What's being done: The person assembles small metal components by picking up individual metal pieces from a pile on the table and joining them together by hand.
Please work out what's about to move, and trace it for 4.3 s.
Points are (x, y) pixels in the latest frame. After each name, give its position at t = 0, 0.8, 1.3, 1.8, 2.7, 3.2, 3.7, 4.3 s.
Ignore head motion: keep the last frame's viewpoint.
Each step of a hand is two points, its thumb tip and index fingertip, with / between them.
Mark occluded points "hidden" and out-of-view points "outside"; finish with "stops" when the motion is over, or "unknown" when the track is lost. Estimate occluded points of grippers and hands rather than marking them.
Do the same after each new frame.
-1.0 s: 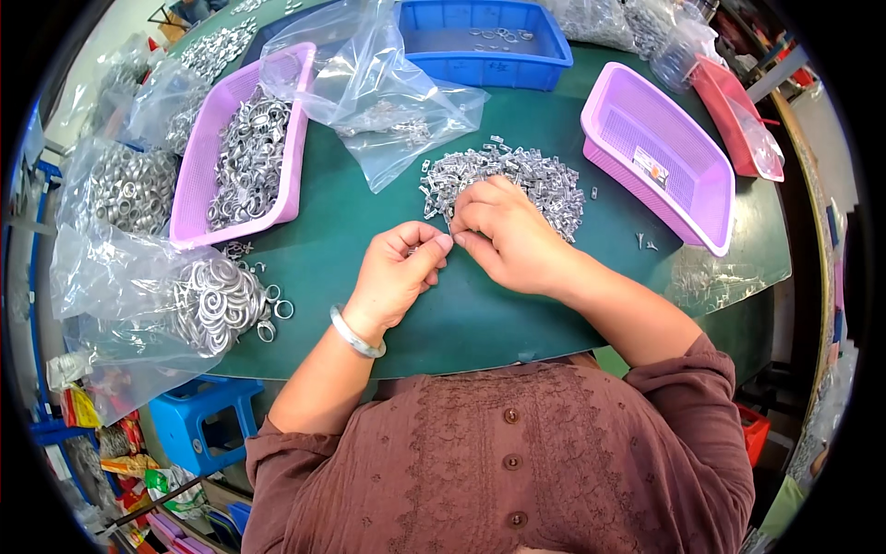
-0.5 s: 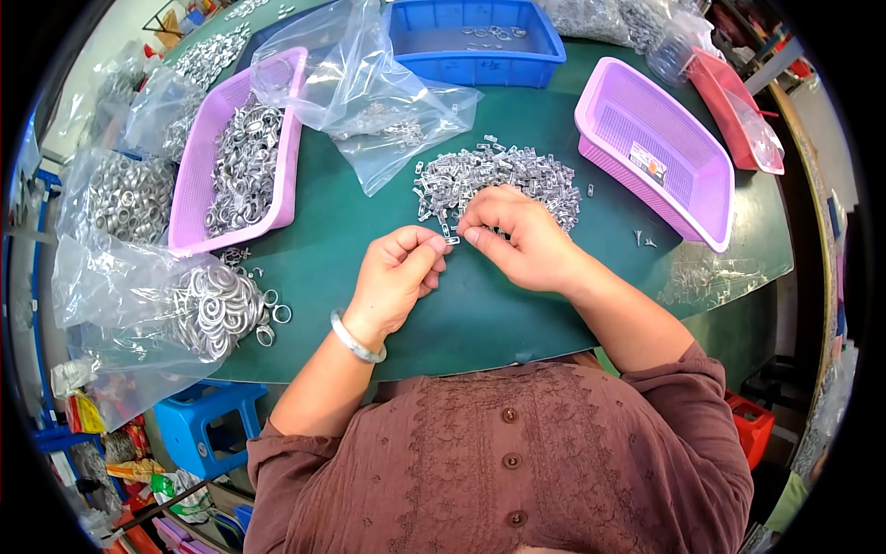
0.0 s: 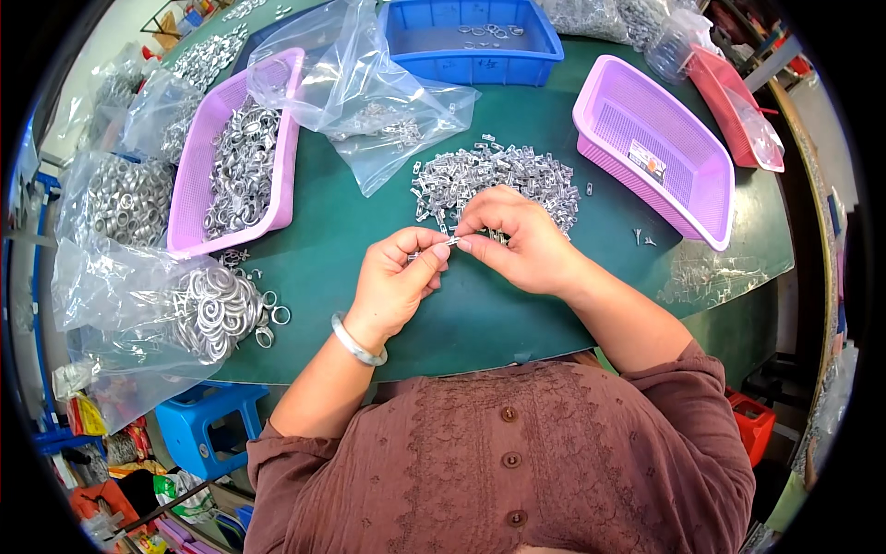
small silver metal clip: (451, 241) (422, 233) hidden hidden hidden hidden hidden hidden
handful of small metal parts: (413, 256) (414, 258) (403, 256) (419, 274) (416, 273) (415, 273) (418, 277) (420, 284)
left hand: (444, 245)/(449, 243) (413, 234)/(418, 228) (399, 231)/(411, 225) (429, 235)/(436, 244) (427, 239)/(442, 228) (423, 232)/(438, 230) (428, 238)/(440, 240) (436, 241)/(444, 244)
right hand: (466, 244)/(468, 237) (478, 225)/(476, 218) (463, 253)/(463, 247) (457, 256)/(448, 245) (461, 245)/(461, 237) (458, 246)/(461, 235) (459, 234)/(452, 231) (458, 233)/(449, 231)

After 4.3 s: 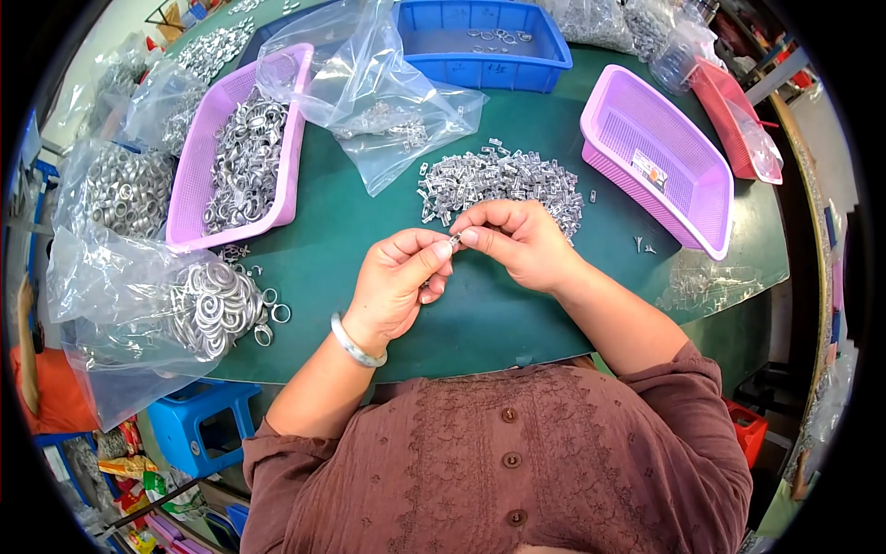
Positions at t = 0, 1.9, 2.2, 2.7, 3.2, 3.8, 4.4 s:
handful of small metal parts: (425, 285) (282, 66) (300, 59) hidden hidden hidden hidden
left hand: (443, 243)/(450, 247) (271, 27)/(283, 30) (298, 20)/(306, 27) (314, 23)/(324, 27) (151, 251)/(164, 250) (219, 445)/(218, 431) (219, 509)/(217, 501)

